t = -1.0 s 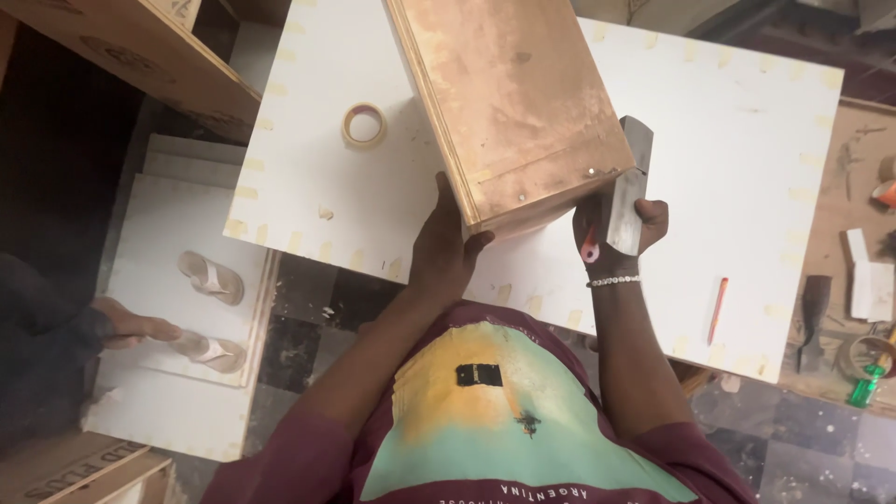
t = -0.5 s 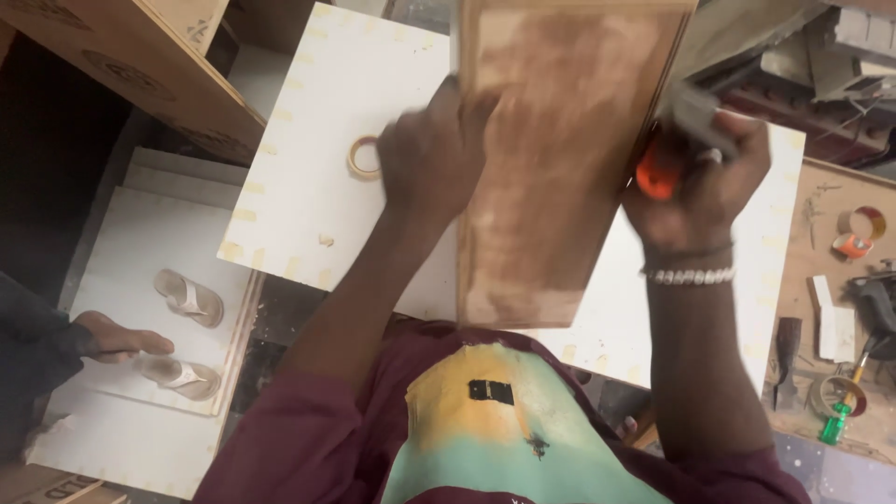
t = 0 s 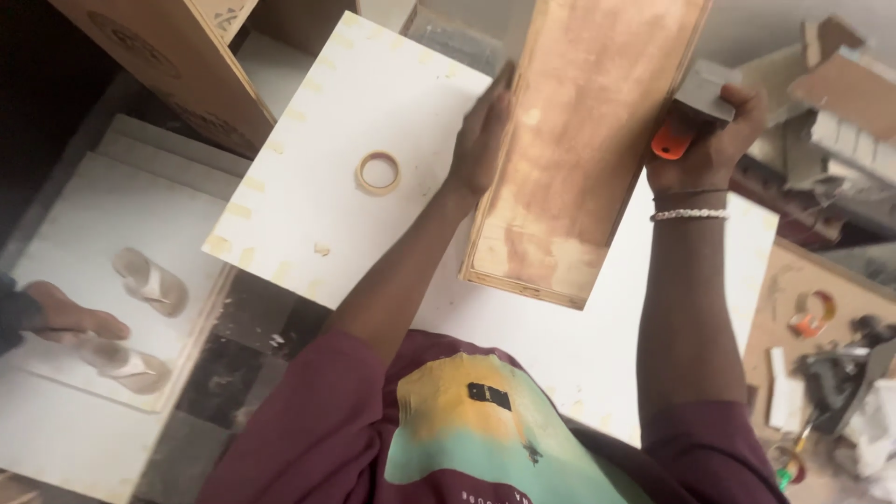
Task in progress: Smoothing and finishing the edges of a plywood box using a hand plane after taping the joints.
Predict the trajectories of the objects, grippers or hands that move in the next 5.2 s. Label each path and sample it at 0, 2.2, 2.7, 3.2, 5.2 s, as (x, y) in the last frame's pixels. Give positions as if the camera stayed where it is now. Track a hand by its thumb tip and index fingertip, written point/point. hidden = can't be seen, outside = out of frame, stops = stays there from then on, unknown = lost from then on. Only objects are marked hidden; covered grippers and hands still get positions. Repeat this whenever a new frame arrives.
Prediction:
plywood box: (588, 140) hidden hidden hidden (562, 173)
small hand plane with red knob: (696, 109) (551, 215) (535, 212) (500, 89) (540, 228)
right hand: (737, 80)/(706, 67) (540, 229)/(552, 216) (525, 233)/(540, 215) (481, 101)/(505, 97) (530, 243)/(544, 226)

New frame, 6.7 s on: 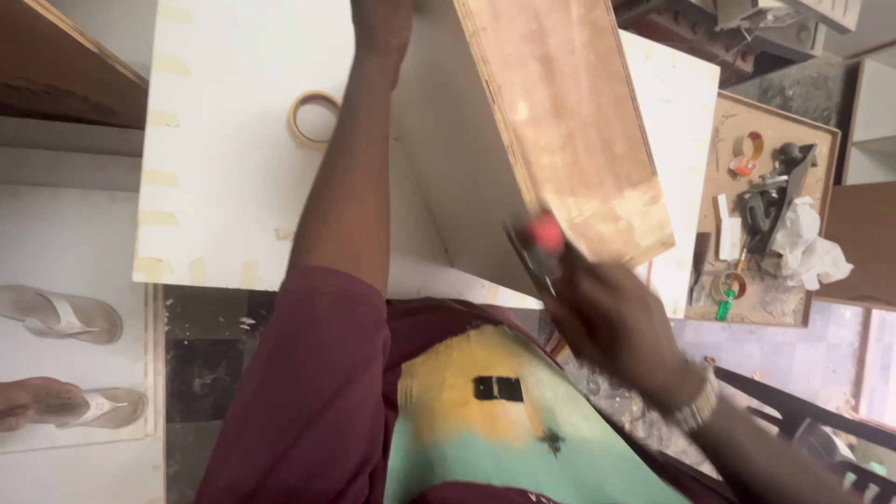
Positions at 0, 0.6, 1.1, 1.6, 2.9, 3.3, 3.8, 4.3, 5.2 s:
plywood box: (529, 126) (523, 143) (537, 138) hidden (523, 142) (519, 138) (528, 139) (538, 141) (538, 137)
small hand plane with red knob: (553, 277) (498, 89) (519, 154) (582, 318) (589, 319) (512, 157) (511, 146) (592, 318) (497, 115)
right hand: (548, 304)/(564, 291) (491, 124)/(515, 118) (511, 184)/(534, 184) (564, 341)/(576, 325) (570, 345)/(584, 330) (512, 202)/(535, 198) (507, 189)/(525, 181) (573, 345)/(591, 338) (492, 158)/(518, 153)

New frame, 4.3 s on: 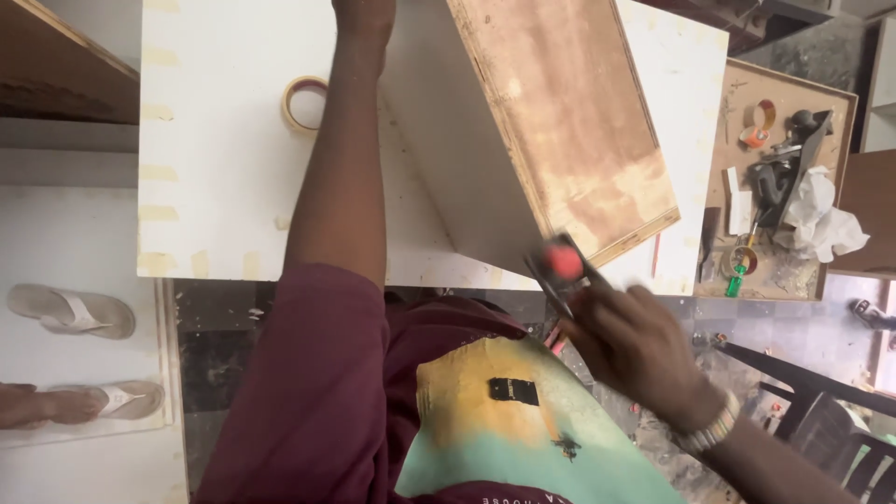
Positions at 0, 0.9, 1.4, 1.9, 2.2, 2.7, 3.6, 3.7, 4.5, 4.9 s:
plywood box: (521, 119) (520, 115) (520, 112) (520, 120) (517, 125) (518, 106) (510, 123) (508, 116) (524, 147) (524, 143)
small hand plane with red knob: (577, 294) (464, 92) (535, 228) (536, 240) (470, 74) (543, 243) (436, 17) outside (433, 4) outside
right hand: (559, 322)/(576, 315) (463, 138)/(489, 131) (529, 252)/(544, 242) (531, 264)/(546, 251) (460, 100)/(484, 98) (530, 268)/(543, 256) (426, 37)/(456, 39) outside (419, 36)/(444, 37) (404, 10)/(426, 10)

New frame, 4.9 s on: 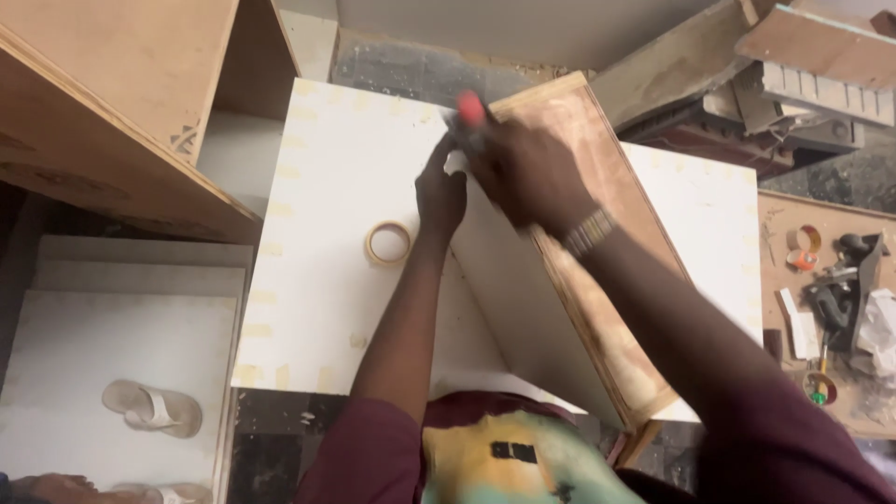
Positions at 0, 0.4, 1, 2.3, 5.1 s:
plywood box: (577, 252) (571, 251) (571, 244) (610, 269) (557, 254)
small hand plane with red knob: (483, 151) (549, 287) (480, 113) (782, 409) hidden
left hand: (448, 179)/(452, 131) (445, 174)/(454, 127) (454, 164)/(453, 119) (595, 398)/(568, 364) (447, 154)/(442, 154)
right hand: (475, 166)/(491, 164) (548, 319)/(562, 308) (468, 136)/(495, 146) (830, 410)/(795, 389) (486, 190)/(504, 195)

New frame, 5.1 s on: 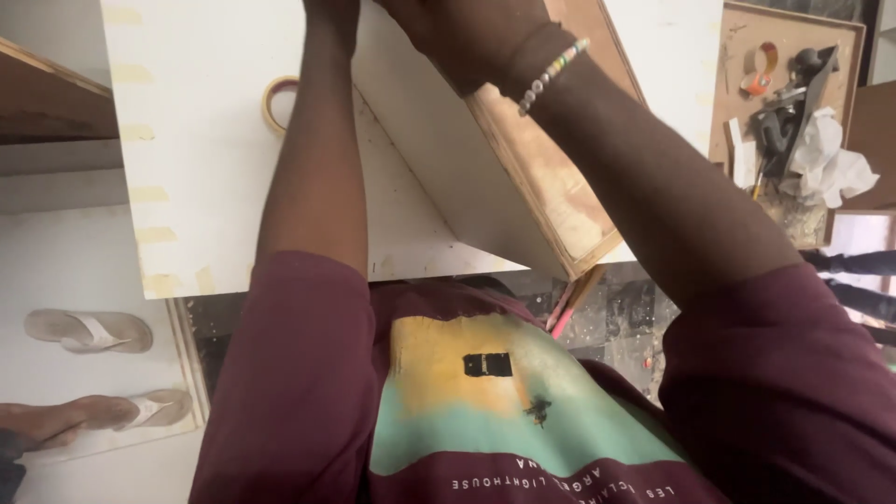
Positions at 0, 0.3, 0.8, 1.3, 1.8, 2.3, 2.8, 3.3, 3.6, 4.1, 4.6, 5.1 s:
plywood box: (497, 119) (501, 104) (507, 101) (511, 98) (500, 97) (507, 84) (532, 116) (521, 142) (508, 130) (508, 129) (523, 116) (595, 168)
small hand plane with red knob: hidden (546, 229) (408, 63) (583, 300) (454, 123) (433, 63) (498, 179) outside (456, 153) outside (858, 183) (654, 264)
right hand: (387, 15)/(417, 25) (542, 262)/(559, 246) (415, 107)/(450, 110) (567, 331)/(581, 320) (450, 157)/(477, 156) (438, 90)/(467, 89) (496, 212)/(508, 194) outside (455, 201)/(466, 187) outside outside/(892, 201) (645, 256)/(658, 247)

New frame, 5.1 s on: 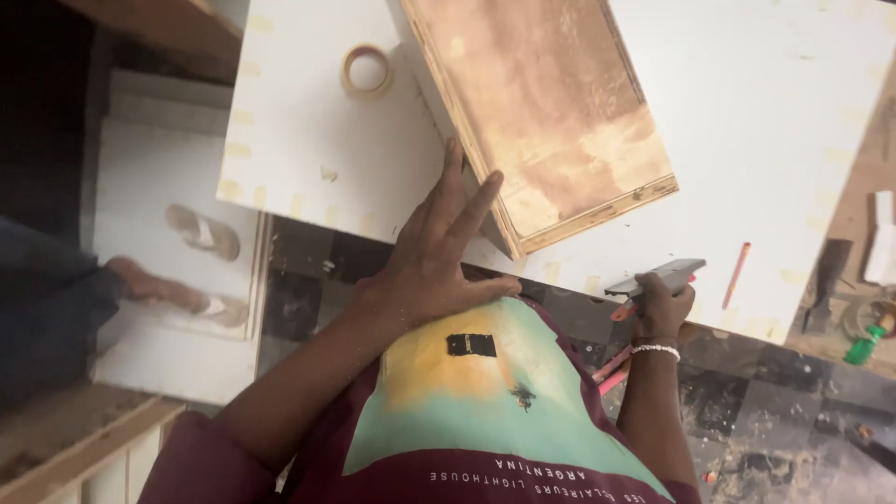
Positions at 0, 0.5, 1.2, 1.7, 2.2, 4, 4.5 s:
plywood box: (535, 98) (558, 116) (539, 83) (500, 29) outside hidden hidden
small hand plane with red knob: (655, 283) (667, 263) (630, 250) (630, 250) hidden (756, 259) (484, 205)
left hand: (515, 298)/(501, 171) (527, 279)/(502, 188) (520, 236)/(456, 153) unknown
right hand: (648, 274)/(671, 272) (648, 267)/(680, 255) (578, 189)/(578, 179) outside (524, 67)/(503, 99) (801, 274)/(762, 224) (438, 233)/(444, 208)

